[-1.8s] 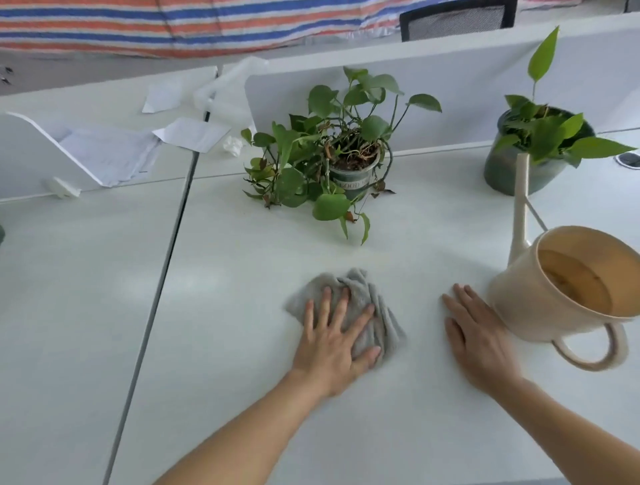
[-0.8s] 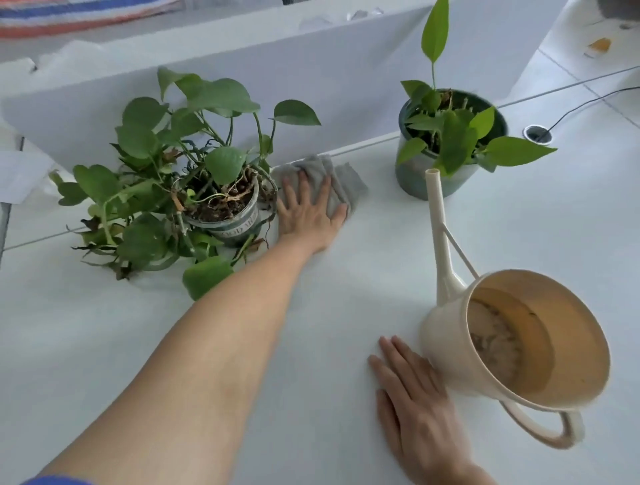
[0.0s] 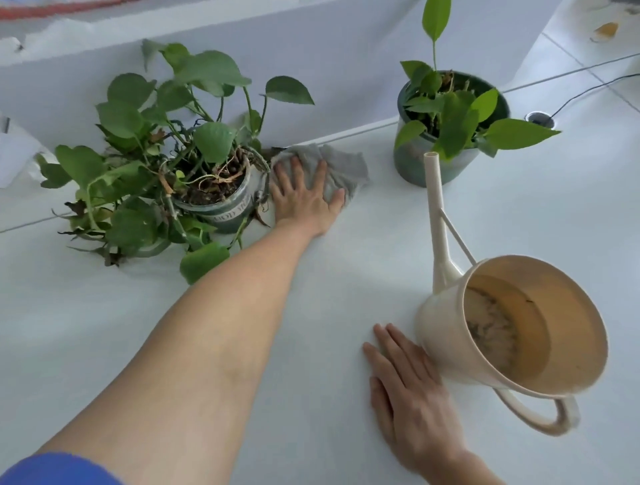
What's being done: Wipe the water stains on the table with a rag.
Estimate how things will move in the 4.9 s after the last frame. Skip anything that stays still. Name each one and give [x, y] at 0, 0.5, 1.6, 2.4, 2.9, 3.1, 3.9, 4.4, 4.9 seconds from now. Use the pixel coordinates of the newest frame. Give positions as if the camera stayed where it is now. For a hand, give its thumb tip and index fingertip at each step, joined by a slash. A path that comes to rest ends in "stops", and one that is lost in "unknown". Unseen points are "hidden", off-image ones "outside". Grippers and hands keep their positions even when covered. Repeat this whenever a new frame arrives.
gray rag: [318, 177] [274, 440] outside outside outside [171, 425] [245, 237] [236, 197] [218, 306]
bushy trailing plant in labeled pot: [205, 180] [205, 180] [209, 178] [132, 222] [120, 231] stops
left hand: [340, 189]/[318, 160] [313, 435]/[305, 372] [174, 201]/[205, 211] [7, 183]/[86, 208] [186, 447]/[192, 395] [270, 405]/[260, 355] [294, 261]/[278, 225] [276, 206]/[248, 188] [287, 319]/[278, 274]
right hand: [378, 376]/[370, 346] [392, 378]/[377, 342] [279, 110]/[261, 142] [173, 242]/[146, 257] [337, 320]/[336, 299] [345, 335]/[349, 317] [349, 330]/[347, 308] [347, 335]/[345, 312] [349, 332]/[350, 309]

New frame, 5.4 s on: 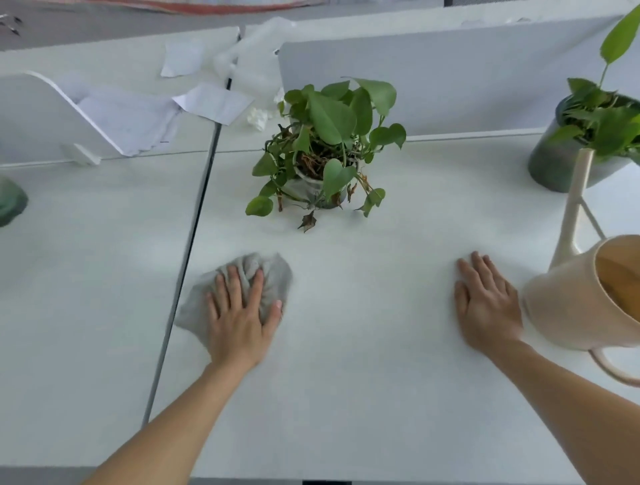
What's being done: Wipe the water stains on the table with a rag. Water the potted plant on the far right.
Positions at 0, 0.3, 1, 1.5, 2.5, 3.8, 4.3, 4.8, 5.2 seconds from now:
gray rag: [236, 300] [308, 360] [409, 374] [476, 330] [434, 306] stops
beige watering can: [592, 295] [592, 295] [592, 295] [620, 298] outside outside outside outside outside
left hand: [275, 302]/[255, 273] [353, 370]/[332, 333] [454, 407]/[464, 361] [513, 348]/[518, 320] outside outside outside outside outside
right hand: [462, 284]/[463, 264] [463, 324]/[467, 303] outside outside outside outside outside outside outside

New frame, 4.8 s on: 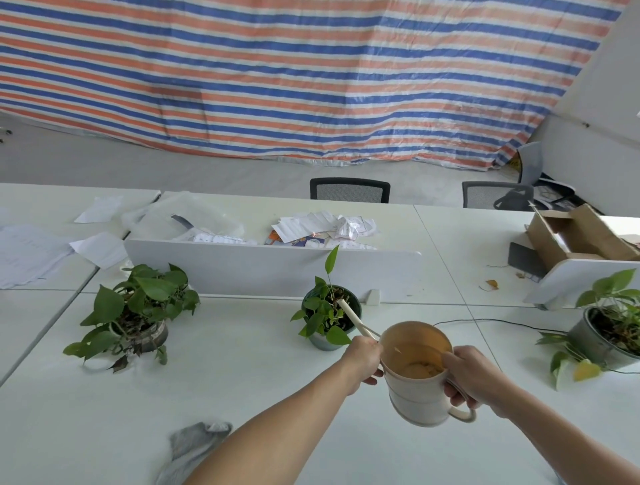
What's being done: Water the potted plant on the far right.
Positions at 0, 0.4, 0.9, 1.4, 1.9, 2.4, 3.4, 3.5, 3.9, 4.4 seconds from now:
beige watering can: [416, 371] [419, 362] [430, 381] [411, 369] [432, 371] [420, 376] [425, 379] [421, 377] [419, 367] [431, 376]
left hand: [376, 347]/[386, 354] [380, 336]/[389, 343] [388, 354]/[395, 361] [373, 342]/[378, 348] [391, 344]/[398, 350] [380, 346]/[384, 354] [384, 351]/[389, 358] [380, 349]/[386, 356] [380, 338]/[385, 344] [390, 346]/[396, 353]
right hand: [447, 365]/[451, 377] [451, 357]/[452, 368] [464, 375]/[467, 385] [444, 363]/[445, 374] [465, 365]/[470, 378] [456, 371]/[457, 383] [459, 373]/[462, 387] [455, 371]/[458, 385] [455, 361]/[455, 374] [470, 371]/[471, 383]

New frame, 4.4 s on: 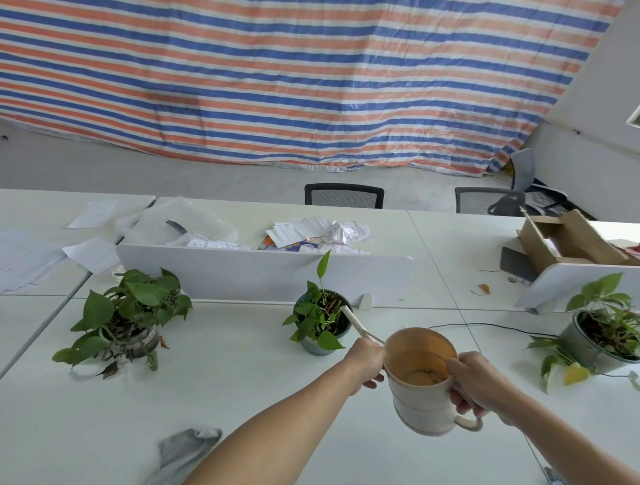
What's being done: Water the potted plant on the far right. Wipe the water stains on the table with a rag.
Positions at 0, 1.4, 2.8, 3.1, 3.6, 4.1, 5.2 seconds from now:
gray rag: [184, 455] [184, 455] [184, 455] outside outside outside [374, 358]
beige watering can: [421, 380] [415, 379] [480, 404] [494, 408] stops
left hand: [380, 350]/[385, 357] [375, 349]/[381, 356] [349, 469]/[347, 453] outside/[241, 475] outside [214, 436]/[209, 418] [232, 426]/[210, 413]
right hand: [457, 374]/[458, 386] [449, 369]/[451, 382] [517, 411]/[532, 414] [429, 394]/[438, 383] outside/[407, 464] outside [334, 362]/[352, 345]

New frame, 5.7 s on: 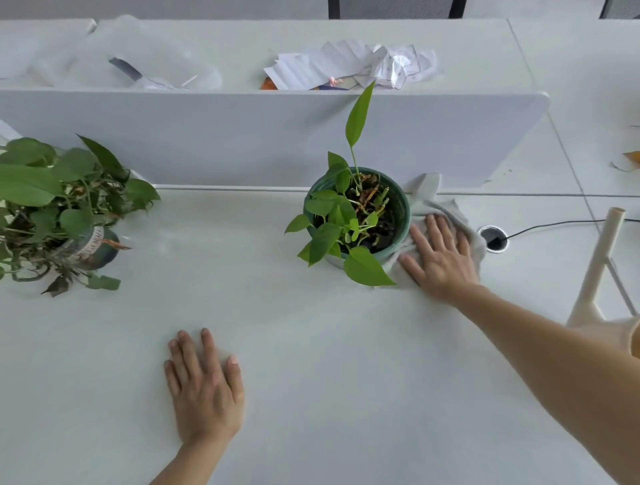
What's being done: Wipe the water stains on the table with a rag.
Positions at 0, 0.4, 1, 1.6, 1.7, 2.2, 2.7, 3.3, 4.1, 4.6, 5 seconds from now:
gray rag: [435, 240] [457, 236] [479, 368] [279, 342] [267, 306] [259, 215] [256, 279] outside [430, 393] [434, 380] [433, 377]
small plant in dark green pot: [356, 215] [356, 215] [356, 215] [356, 215] [356, 215] [356, 215] [356, 215] [356, 215] [356, 215] [376, 215] [438, 228]
left hand: [227, 361]/[201, 340] [226, 361]/[199, 340] [230, 364]/[205, 336] [133, 360]/[124, 337] [131, 358]/[124, 335] [136, 355]/[126, 330] [133, 352]/[124, 323] [31, 471]/[39, 442] [281, 253]/[295, 251] [319, 212]/[339, 213] [383, 215]/[401, 221]
right hand: [402, 252]/[414, 222] [433, 247]/[452, 223] [446, 365]/[475, 340] [257, 348]/[279, 301] [247, 310]/[274, 268] [236, 219]/[265, 194] [241, 286]/[270, 253] outside/[171, 469] [389, 391]/[434, 339] [389, 386]/[424, 346] [388, 384]/[420, 346]

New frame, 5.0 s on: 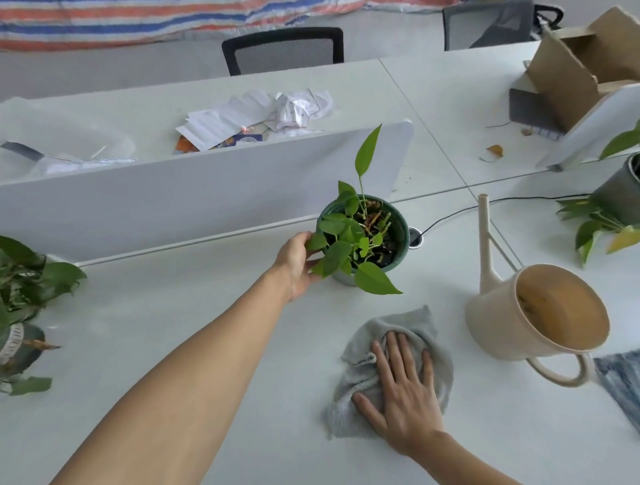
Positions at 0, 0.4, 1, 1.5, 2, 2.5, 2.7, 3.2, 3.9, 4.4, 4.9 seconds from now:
gray rag: [391, 372] [327, 362] [247, 277] [287, 334] [287, 334] [281, 323] [271, 263] [356, 355] [361, 349] [461, 465] outside
small plant in dark green pot: [362, 240] [377, 239] [377, 239] [377, 239] [362, 239] [356, 244] stops
left hand: [313, 239]/[329, 241] [263, 249]/[273, 250] [168, 325]/[167, 296] [319, 282]/[332, 284] [313, 230]/[329, 238] [194, 296]/[193, 282] [190, 319]/[177, 294] [223, 327]/[216, 306] [276, 340]/[260, 317] [295, 455]/[291, 412] outside
right hand: [356, 392]/[377, 347] [298, 391]/[301, 336] [222, 306]/[234, 268] [435, 246]/[425, 243] [386, 262]/[380, 245] [261, 330]/[274, 290] [253, 260]/[273, 231] [350, 360]/[349, 322] [335, 370]/[347, 334] outside/[450, 436] outside/[564, 466]

